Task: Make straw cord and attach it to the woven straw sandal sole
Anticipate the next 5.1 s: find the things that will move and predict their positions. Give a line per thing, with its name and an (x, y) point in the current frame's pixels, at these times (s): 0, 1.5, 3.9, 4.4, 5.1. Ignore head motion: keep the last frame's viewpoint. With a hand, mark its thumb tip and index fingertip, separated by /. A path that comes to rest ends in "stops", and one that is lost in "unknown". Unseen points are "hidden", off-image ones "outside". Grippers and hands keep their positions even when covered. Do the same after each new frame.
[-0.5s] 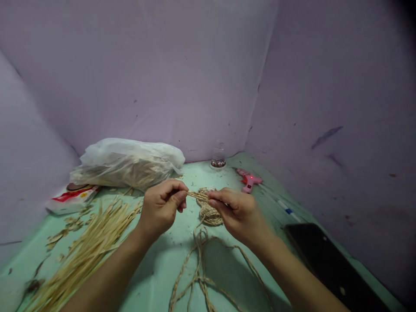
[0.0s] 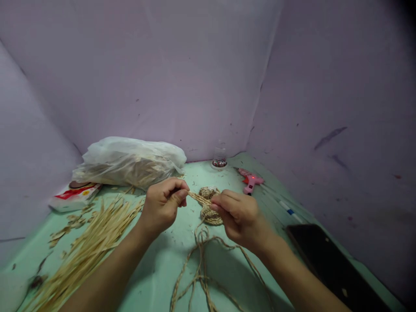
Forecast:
twisted straw cord: (200, 199) (170, 252) (188, 216) (197, 234) (199, 230)
left hand: (185, 189)/(187, 196) (160, 211)/(159, 219) (160, 230)/(163, 235) (181, 241)/(181, 248) (178, 231)/(177, 240)
right hand: (214, 205)/(209, 210) outside/(164, 289) (202, 189)/(197, 186) (209, 232)/(203, 234) (230, 171)/(218, 160)

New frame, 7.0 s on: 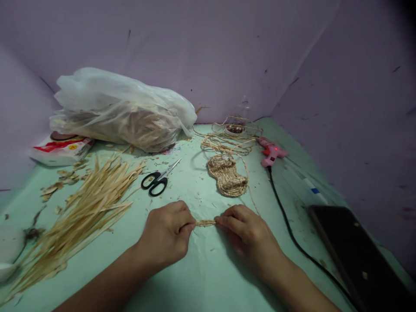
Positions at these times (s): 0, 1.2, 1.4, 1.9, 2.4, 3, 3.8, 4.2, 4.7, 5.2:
left hand: (190, 224)/(194, 232) (189, 226)/(191, 232) (191, 226)/(191, 233) (190, 226)/(191, 233) (190, 224)/(193, 229) (191, 224)/(192, 230) (192, 223)/(193, 229) (191, 223)/(193, 229) (192, 220)/(196, 225) (193, 211)/(199, 213)
right hand: (224, 223)/(214, 224) (217, 224)/(212, 228) (217, 223)/(214, 227) (218, 222)/(211, 221) (220, 221)/(213, 221) (221, 222)/(217, 225) (223, 221)/(220, 225) (223, 223)/(220, 227) (224, 225)/(221, 231) (222, 232)/(219, 237)

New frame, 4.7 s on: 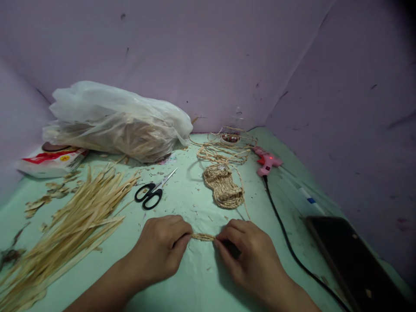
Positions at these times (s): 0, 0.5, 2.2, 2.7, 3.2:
twisted straw cord: (203, 237) (204, 235) (255, 155) (251, 143) (234, 174)
left hand: (188, 235)/(191, 240) (188, 224)/(195, 227) (219, 209)/(229, 198) (226, 152)/(231, 141) (208, 177)/(212, 171)
right hand: (221, 241)/(218, 247) (219, 248)/(216, 253) (263, 161)/(268, 168) (263, 141)/(262, 147) (242, 179)/(242, 179)

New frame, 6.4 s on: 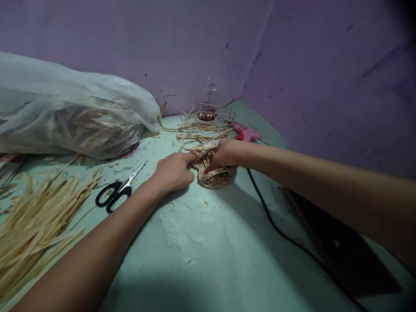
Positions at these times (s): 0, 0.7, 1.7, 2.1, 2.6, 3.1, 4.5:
twisted straw cord: (208, 156) (207, 145) (220, 139) (200, 216) (169, 236) stops
woven straw sandal sole: (211, 166) (214, 162) (208, 167) (199, 163) stops
left hand: (185, 173)/(195, 168) (182, 174)/(197, 165) (196, 169)/(191, 161) (173, 186)/(177, 185) (170, 226)/(170, 233) (170, 229)/(169, 234) (163, 221)/(162, 224)
right hand: (204, 171)/(209, 163) (212, 157)/(218, 156) (215, 143)/(229, 140) (196, 212)/(207, 203) (165, 254)/(180, 240) (166, 251)/(178, 240) (165, 252)/(181, 250)

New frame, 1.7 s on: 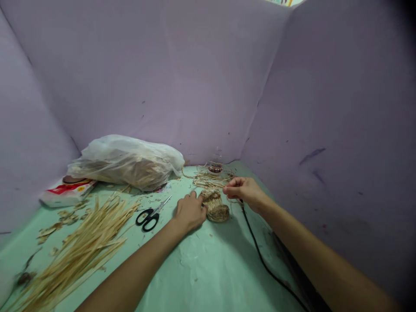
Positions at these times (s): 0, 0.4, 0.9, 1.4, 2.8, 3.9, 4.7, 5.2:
twisted straw cord: (223, 188) (210, 227) (190, 243) (191, 244) (189, 246) (196, 249) (189, 247) (185, 248)
left hand: (207, 206)/(203, 200) (193, 214)/(194, 215) (193, 234)/(190, 243) (192, 236)/(189, 244) (189, 230)/(185, 236) (198, 244)/(195, 239) (191, 233)/(185, 237) (185, 228)/(179, 231)
right hand: (220, 190)/(228, 189) (209, 221)/(214, 223) (188, 251)/(194, 253) (190, 247)/(194, 250) (187, 254)/(195, 259) (192, 247)/(196, 253) (192, 249)/(186, 248) (191, 258)/(189, 273)

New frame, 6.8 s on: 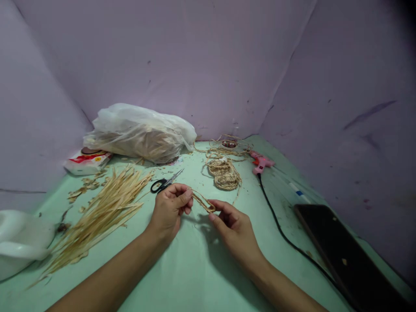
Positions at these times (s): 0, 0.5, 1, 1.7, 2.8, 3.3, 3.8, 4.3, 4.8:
twisted straw cord: (203, 202) (203, 202) (201, 209) (214, 226) (217, 225) (217, 225) (202, 234) stops
left hand: (197, 191)/(190, 193) (198, 193)/(192, 194) (198, 194)/(192, 197) (213, 212)/(208, 213) (212, 215)/(213, 205) (206, 212)/(208, 219) (189, 237)/(192, 241) (189, 238)/(189, 245) (187, 239)/(187, 248)
right hand: (208, 213)/(206, 203) (211, 208)/(213, 214) (206, 220)/(210, 225) (212, 206)/(206, 218) (209, 215)/(213, 223) (212, 215)/(210, 227) (211, 234)/(206, 229) (216, 234)/(210, 232) (219, 236)/(218, 241)

